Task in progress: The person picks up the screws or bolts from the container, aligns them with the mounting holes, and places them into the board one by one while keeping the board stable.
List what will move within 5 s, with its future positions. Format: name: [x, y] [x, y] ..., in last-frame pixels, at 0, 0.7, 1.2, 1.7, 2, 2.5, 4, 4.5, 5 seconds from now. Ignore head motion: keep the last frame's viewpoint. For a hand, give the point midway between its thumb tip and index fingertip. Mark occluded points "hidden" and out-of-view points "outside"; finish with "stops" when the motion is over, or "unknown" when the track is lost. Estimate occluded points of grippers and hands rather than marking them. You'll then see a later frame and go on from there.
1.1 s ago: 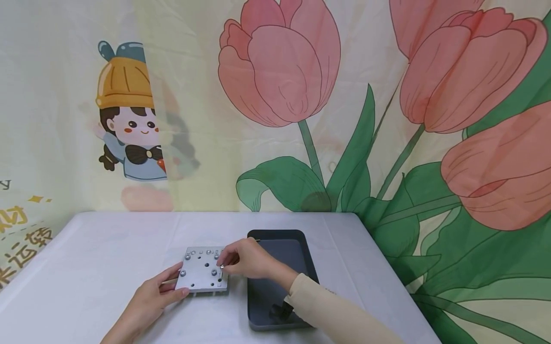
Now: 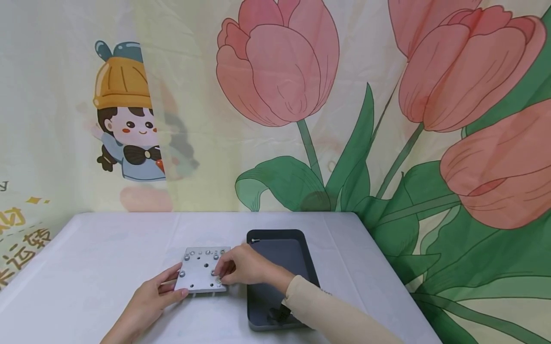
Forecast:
small silver screw: [253, 240] [253, 240] [254, 240] [253, 242] [253, 245] [253, 247] [250, 241] [237, 246] [221, 253]
right hand: [217, 281] [251, 237] [254, 244] [252, 246] [251, 247] [251, 251] [247, 243] [233, 250] [218, 257]

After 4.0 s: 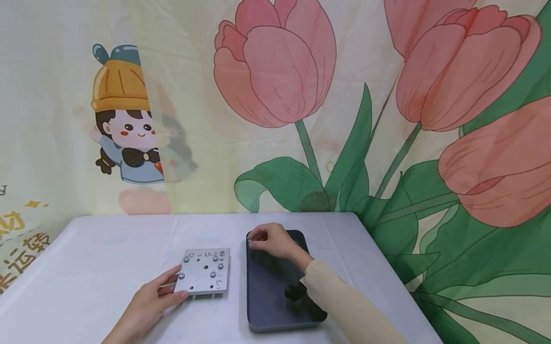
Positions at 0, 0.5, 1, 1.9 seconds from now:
small silver screw: [250, 242] [237, 247] [221, 255] [206, 263]
right hand: [246, 244] [233, 251] [218, 259] [203, 265]

